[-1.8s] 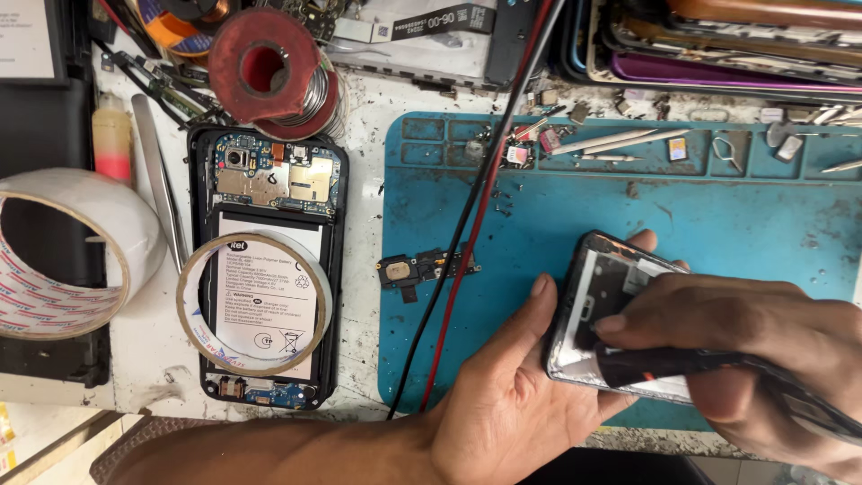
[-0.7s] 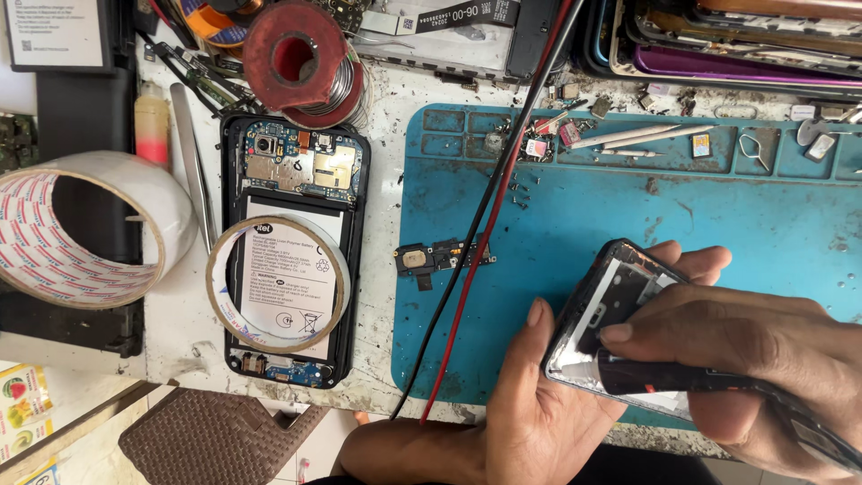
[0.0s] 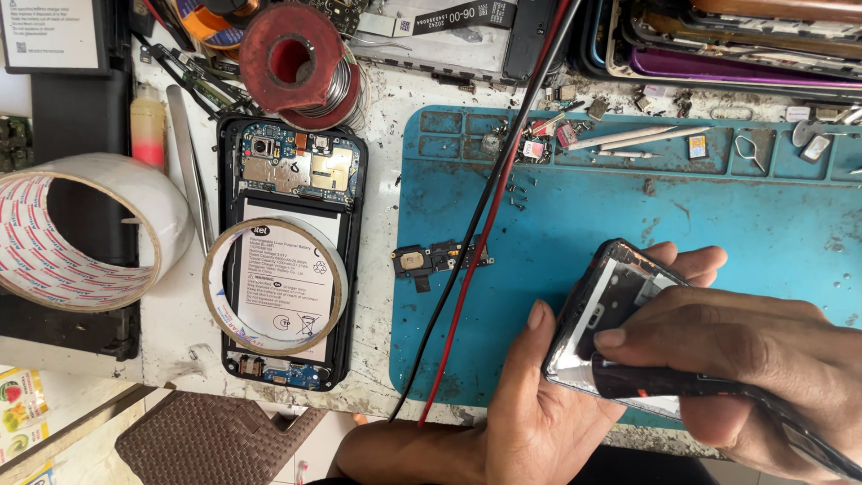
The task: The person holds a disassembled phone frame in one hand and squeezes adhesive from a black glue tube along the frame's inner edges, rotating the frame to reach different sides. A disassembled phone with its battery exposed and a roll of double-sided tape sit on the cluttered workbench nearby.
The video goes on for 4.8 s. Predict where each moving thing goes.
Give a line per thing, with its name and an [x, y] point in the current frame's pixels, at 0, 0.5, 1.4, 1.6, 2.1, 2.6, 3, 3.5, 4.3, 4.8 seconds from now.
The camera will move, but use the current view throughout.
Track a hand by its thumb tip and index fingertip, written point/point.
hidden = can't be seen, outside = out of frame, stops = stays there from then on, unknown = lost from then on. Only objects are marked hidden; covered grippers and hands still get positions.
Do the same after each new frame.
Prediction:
black glue tube: [700, 384] [702, 379] [703, 381] [700, 382] [701, 379] [702, 375] [704, 370] [698, 380] [701, 369] [710, 355]
left hand: [538, 300]/[667, 258] [539, 301]/[667, 260] [536, 301]/[666, 261] [534, 303]/[661, 260] [533, 304]/[662, 261] [533, 305]/[659, 262] [529, 305]/[657, 262] [531, 309]/[659, 266] [528, 311]/[649, 269] [526, 311]/[649, 268]
right hand: [702, 440]/[639, 344] [703, 434]/[639, 341] [705, 435]/[646, 341] [703, 430]/[645, 337] [701, 419]/[643, 326] [704, 416]/[644, 327] [697, 418]/[643, 328] [685, 427]/[630, 337] [679, 403]/[640, 313] [681, 391]/[646, 308]

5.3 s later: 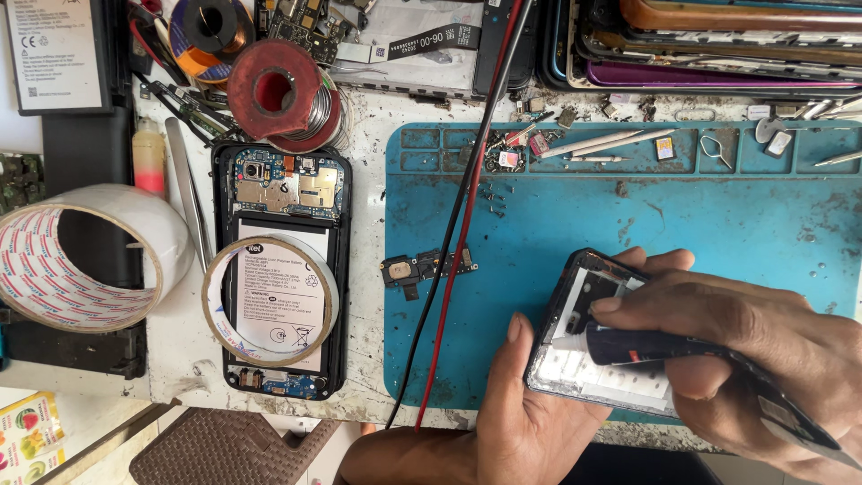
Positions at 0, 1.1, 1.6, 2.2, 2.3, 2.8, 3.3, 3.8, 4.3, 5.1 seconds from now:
black glue tube: [691, 348] [697, 344] [698, 339] [700, 340] [701, 340] [703, 335] [704, 331] [708, 325] [712, 319] [715, 314]
left hand: [515, 314]/[629, 269] [516, 316]/[635, 267] [516, 318]/[628, 270] [517, 325]/[625, 275] [519, 326]/[626, 274] [521, 323]/[626, 275] [519, 322]/[622, 276] [519, 326]/[619, 280] stops
right hand: [655, 375]/[629, 298] [665, 374]/[632, 303] [669, 369]/[641, 301] [675, 375]/[645, 308] [665, 366]/[643, 302] [671, 358]/[653, 304] [667, 354]/[650, 300] [675, 343]/[656, 291] [671, 327]/[659, 276] [681, 331]/[656, 276]

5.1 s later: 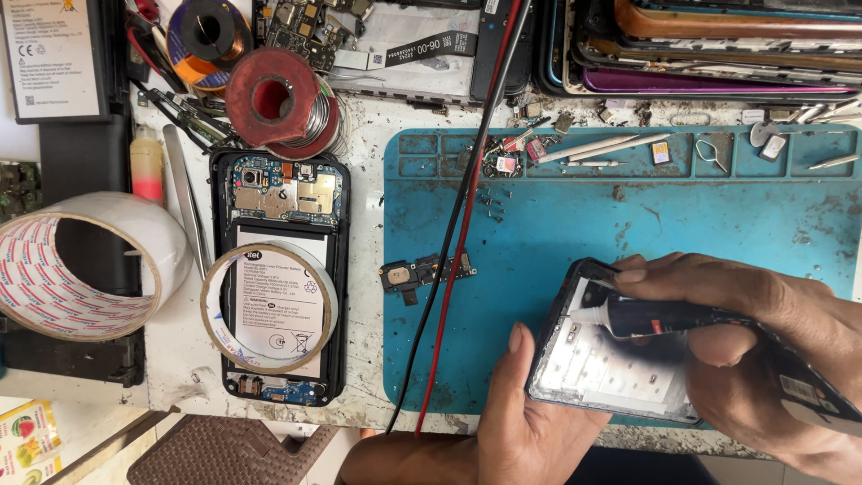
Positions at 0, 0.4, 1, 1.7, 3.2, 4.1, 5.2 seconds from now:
black glue tube: [713, 317] [716, 312] [714, 311] [716, 300] [722, 287] [723, 275] [719, 263]
right hand: [679, 333]/[654, 279] [689, 313]/[656, 256] [696, 325]/[657, 272] [698, 319]/[655, 265] [704, 328]/[647, 268] [702, 341]/[638, 281] [703, 284]/[653, 227]

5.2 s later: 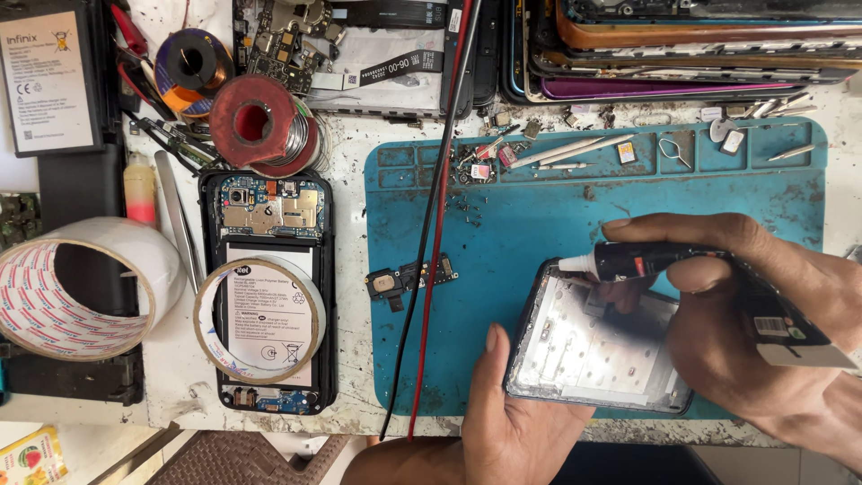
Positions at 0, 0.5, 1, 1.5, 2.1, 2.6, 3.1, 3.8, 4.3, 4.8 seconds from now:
disassembled phone frame: [603, 338] [605, 336] [597, 342] [627, 354] [658, 391] stops
black glue tube: [696, 256] [696, 253] [774, 248] [827, 351] [709, 484] outside outside stops
left hand: [490, 332]/[590, 283] [489, 332]/[589, 284] [480, 334]/[572, 290] [499, 387]/[574, 309] [528, 417]/[621, 348] [503, 389]/[578, 365] [540, 395]/[619, 384] [522, 394]/[591, 366] [521, 404]/[567, 355] [538, 405]/[576, 360]
right hand: [684, 277]/[631, 224] [683, 262]/[642, 208] [771, 250]/[696, 201] outside/[751, 313] outside/[645, 423] outside/[631, 428] outside/[619, 432] outside/[624, 416] outside/[624, 422] [643, 479]/[624, 418]

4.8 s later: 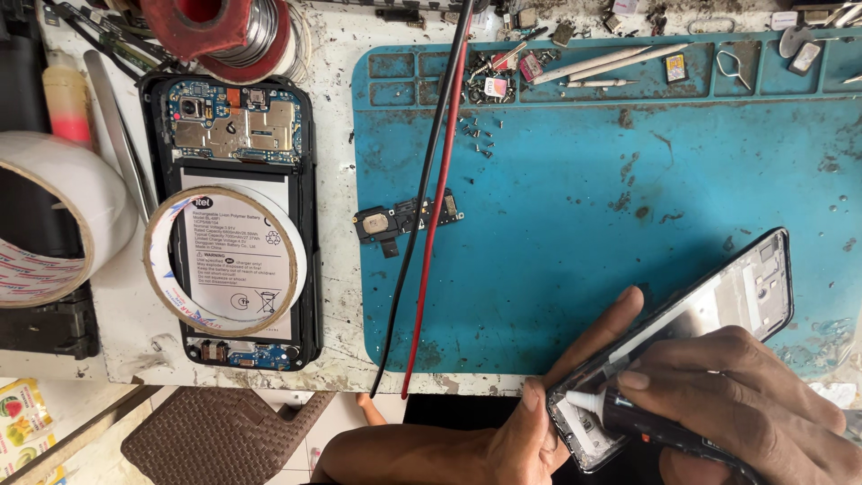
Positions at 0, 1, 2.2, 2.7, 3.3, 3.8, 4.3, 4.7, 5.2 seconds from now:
left hand: [544, 362]/[579, 316] [552, 348]/[641, 343] [533, 379]/[591, 332] [522, 356]/[530, 280] [472, 334]/[550, 296] [511, 348]/[587, 310] [469, 329]/[561, 293] [464, 324]/[558, 293] [455, 315]/[561, 289]
right hand: [645, 436]/[632, 375] [628, 442]/[630, 383] [635, 423]/[647, 378] [644, 417]/[649, 371] [650, 410]/[654, 368] [648, 418]/[648, 371] [656, 424]/[652, 371] [654, 426]/[650, 372] [667, 402]/[657, 361]

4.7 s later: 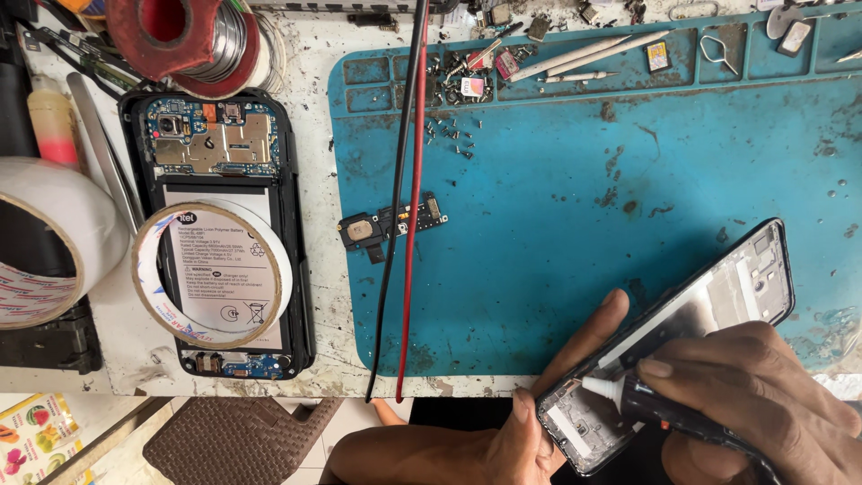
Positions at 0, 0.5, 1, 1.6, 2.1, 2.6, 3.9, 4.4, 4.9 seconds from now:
black glue tube: [706, 426] [703, 430] [711, 426] [713, 422] [709, 424] [713, 418] [720, 414] stops
left hand: [462, 324]/[556, 289] [451, 315]/[559, 285] [475, 351]/[552, 302] [470, 327]/[555, 289] [466, 337]/[551, 289] [469, 361]/[570, 316] [490, 355]/[571, 310] [490, 366]/[561, 307] [489, 371]/[558, 316]
right hand: [660, 421]/[651, 367] [672, 395]/[658, 355] [668, 419]/[666, 362] [678, 396]/[677, 357] [684, 399]/[671, 352] [661, 405]/[671, 358] [669, 395]/[686, 350] [673, 388]/[688, 353] [665, 398]/[678, 346]

